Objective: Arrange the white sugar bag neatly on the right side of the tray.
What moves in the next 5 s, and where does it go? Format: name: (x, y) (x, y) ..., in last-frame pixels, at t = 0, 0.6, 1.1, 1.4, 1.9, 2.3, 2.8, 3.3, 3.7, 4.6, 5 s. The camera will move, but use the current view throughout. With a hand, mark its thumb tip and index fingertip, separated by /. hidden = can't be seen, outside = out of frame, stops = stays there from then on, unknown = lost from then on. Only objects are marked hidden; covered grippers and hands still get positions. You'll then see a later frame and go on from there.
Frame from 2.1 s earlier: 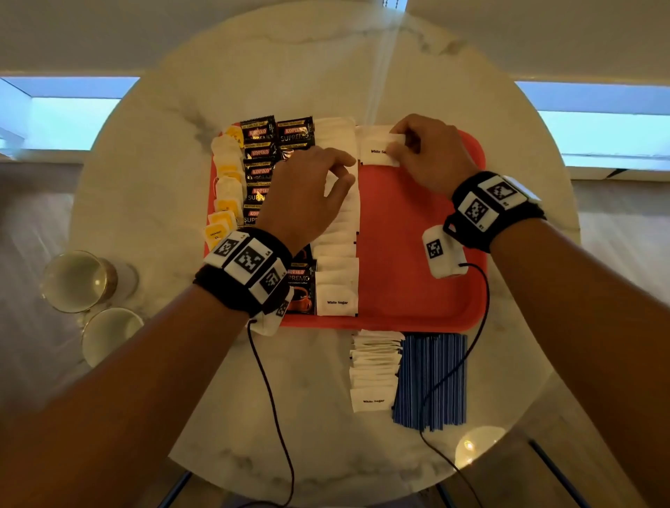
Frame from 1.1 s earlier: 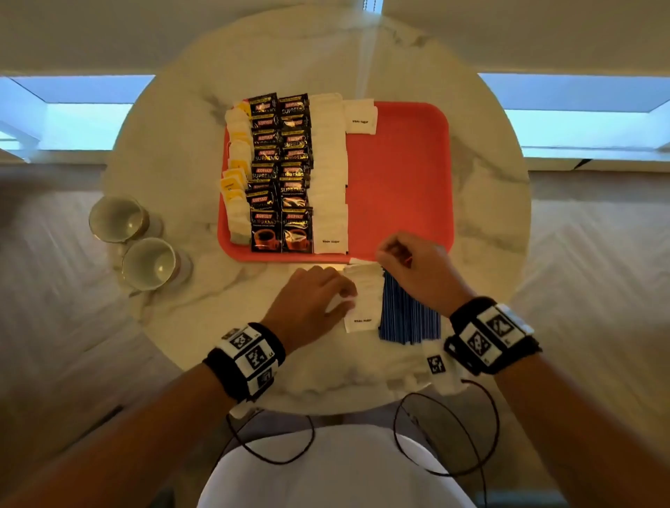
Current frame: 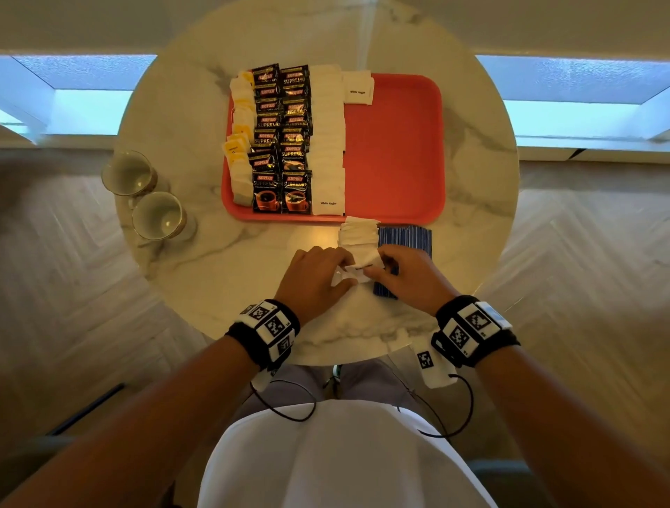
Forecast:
white sugar packet: (358, 271) (380, 259) (378, 251) (377, 225) (376, 119) (361, 104) hidden hidden hidden hidden hidden
white sugar packet: hidden (359, 276) (357, 272) (358, 257) (355, 146) (353, 121) (354, 93) (358, 103) stops
left hand: (354, 278)/(349, 264) (355, 287)/(351, 261) (353, 281)/(343, 270) (352, 259)/(345, 252) (341, 147)/(341, 141) (340, 120)/(339, 118) (343, 92)/(340, 91) (337, 123)/(339, 114) (333, 132)/(337, 126) (358, 282)/(353, 263) (356, 284)/(344, 274)
right hand: (368, 269)/(385, 274) (383, 266)/(393, 268) (386, 252)/(391, 257) (388, 220)/(388, 227) (385, 112)/(387, 111) (369, 95)/(373, 92) (370, 74)/(368, 89) (368, 106)/(374, 104) (366, 103)/(376, 96) (386, 256)/(387, 258) (372, 277)/(367, 263)

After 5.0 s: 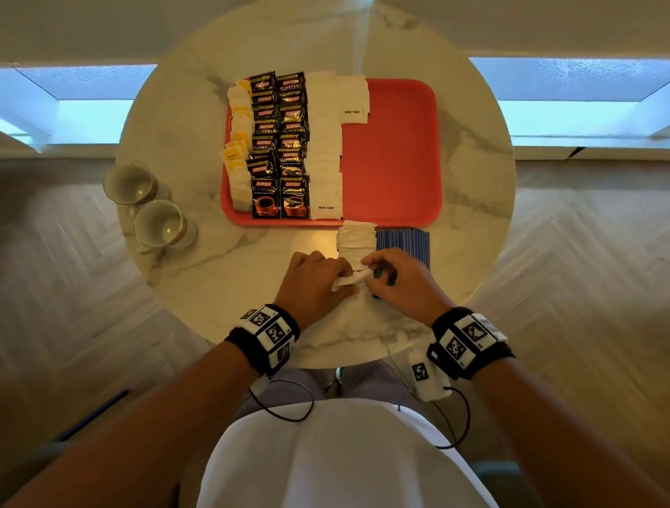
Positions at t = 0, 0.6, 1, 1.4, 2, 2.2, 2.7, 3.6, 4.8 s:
white sugar packet: (354, 275) (380, 265) (378, 242) (376, 157) (355, 117) (353, 111) hidden hidden hidden
white sugar packet: hidden (356, 276) (355, 269) (350, 196) (353, 149) (352, 140) (359, 122) stops
white sugar packet: hidden hidden hidden (357, 269) (357, 269) (357, 269) (357, 269) (357, 269) (374, 251)
left hand: (354, 287)/(343, 278) (357, 284)/(346, 266) (348, 267)/(340, 261) (336, 190)/(341, 186) (341, 140)/(341, 141) (342, 131)/(342, 133) (341, 109)/(339, 103) (353, 263)/(352, 252) (357, 274)/(351, 254)
right hand: (370, 280)/(365, 266) (387, 263)/(388, 264) (387, 240)/(386, 239) (388, 156)/(386, 151) (366, 115)/(367, 111) (365, 95)/(370, 100) (368, 121)/(369, 119) (385, 196)/(386, 201) (382, 245)/(383, 248)

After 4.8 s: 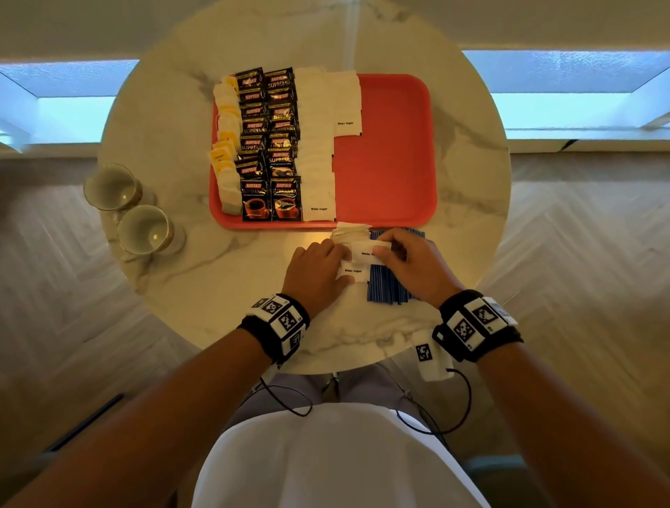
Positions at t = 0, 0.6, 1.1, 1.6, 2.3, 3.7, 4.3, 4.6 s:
white sugar packet: (370, 252) (366, 244) (367, 161) (350, 134) hidden hidden hidden hidden
white sugar packet: (354, 271) (352, 274) (342, 203) (344, 153) (349, 133) stops
white sugar packet: hidden hidden (351, 268) (351, 268) (351, 268) (351, 268) (354, 262) (371, 253)
left hand: (352, 276)/(346, 256) (344, 265)/(339, 263) (331, 197)/(332, 193) (333, 145)/(334, 143) (336, 120)/(334, 116) (350, 284)/(340, 265) (348, 272)/(342, 254) (353, 276)/(343, 253)
right hand: (377, 248)/(378, 251) (374, 239)/(374, 241) (375, 154)/(374, 148) (355, 125)/(356, 118) (358, 130)/(357, 129) (378, 251)/(377, 255) (366, 259)/(364, 262) (380, 250)/(378, 251)

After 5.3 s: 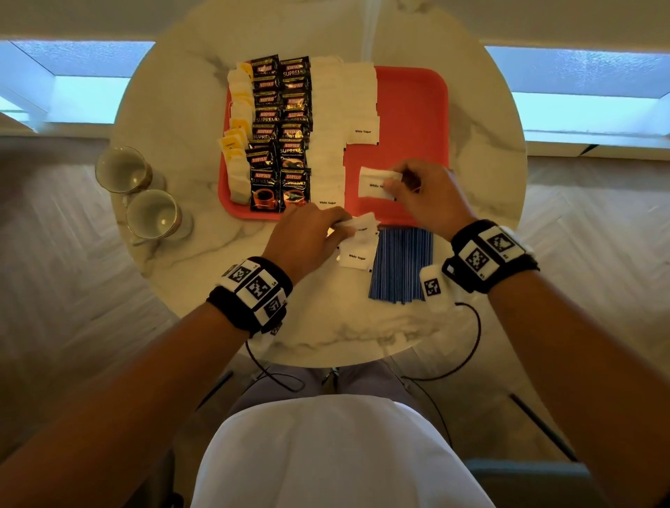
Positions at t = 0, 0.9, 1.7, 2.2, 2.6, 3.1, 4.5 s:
white sugar packet: (378, 184) (363, 142) hidden hidden hidden hidden hidden
white sugar packet: (358, 227) (358, 159) (359, 142) stops
white sugar packet: (356, 257) (356, 257) (356, 257) (356, 257) (356, 257) (358, 251) (373, 242)
left hand: (352, 229)/(346, 220) (349, 155)/(348, 153) (340, 176)/(341, 165) (351, 239)/(355, 228) (355, 273)/(353, 250) (353, 259)/(347, 248) (359, 278)/(341, 267)
right hand: (390, 182)/(387, 180) (372, 120)/(375, 123) (366, 142)/(372, 132) (387, 170)/(396, 168) (385, 236)/(394, 240) (364, 257)/(367, 255) (379, 245)/(379, 242)

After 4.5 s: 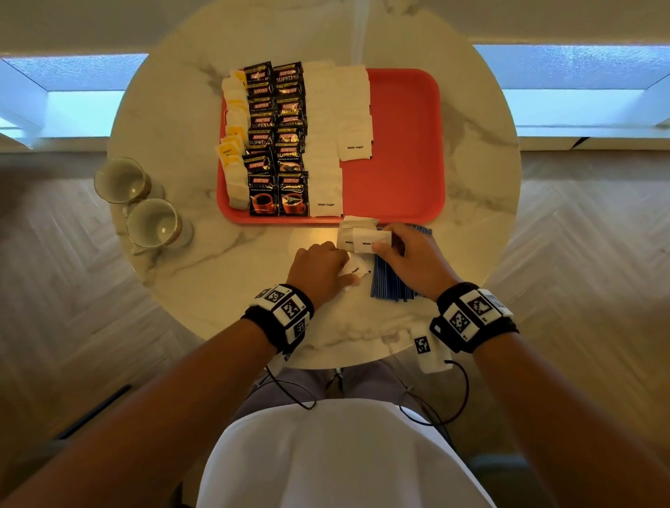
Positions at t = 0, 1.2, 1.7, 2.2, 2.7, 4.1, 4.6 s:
white sugar packet: (372, 241) (355, 157) hidden hidden hidden hidden hidden
white sugar packet: (356, 268) (351, 174) (357, 153) (354, 159) stops
white sugar packet: hidden (357, 254) (357, 254) (357, 254) (357, 254) (365, 244) (375, 235)
left hand: (360, 278)/(342, 268) (342, 170)/(342, 167) (343, 146)/(341, 139) (332, 207)/(332, 201) (355, 256)/(351, 232) (356, 264)/(348, 236) (359, 270)/(346, 253)
right hand: (378, 244)/(378, 241) (366, 140)/(376, 143) (367, 150)/(368, 146) (363, 153)/(375, 146) (389, 203)/(393, 207) (372, 241)/(371, 240) (384, 234)/(383, 234)

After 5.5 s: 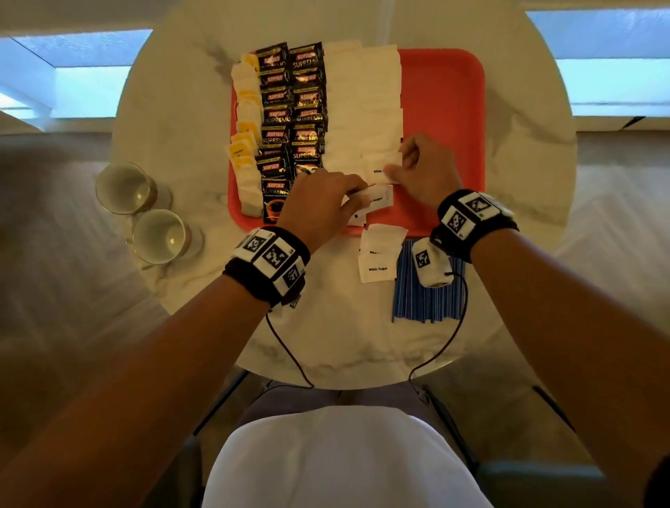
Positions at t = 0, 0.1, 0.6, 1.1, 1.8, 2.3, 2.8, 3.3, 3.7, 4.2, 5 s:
white sugar packet: (374, 199) (376, 193) (390, 175) (386, 177) (387, 181) (387, 181) (387, 181) (387, 181) (387, 181) hidden hidden
white sugar packet: (377, 268) (377, 268) (377, 268) (377, 268) (379, 266) (402, 250) (414, 245) (413, 243) (411, 213) (384, 182) hidden
white sugar packet: hidden hidden hidden hidden hidden (380, 261) (380, 261) (380, 263) (377, 264) (372, 257) (389, 189)
left hand: (366, 195)/(364, 185) (370, 188)/(365, 182) (382, 168)/(379, 150) (369, 247)/(368, 235) (374, 277)/(365, 260) (377, 268)/(378, 235) (374, 265)/(376, 242) (372, 255)/(370, 242) (368, 257)/(368, 251) (365, 244)/(369, 238) (369, 196)/(370, 185)
right hand: (389, 169)/(401, 158) (392, 155)/(405, 154) (400, 170)/(403, 168) (396, 168)/(407, 158) (414, 262)/(404, 249) (411, 256)/(415, 259) (420, 251)/(425, 252) (419, 249)/(422, 248) (416, 221)/(424, 218) (386, 188)/(400, 175) (392, 193)/(399, 187)

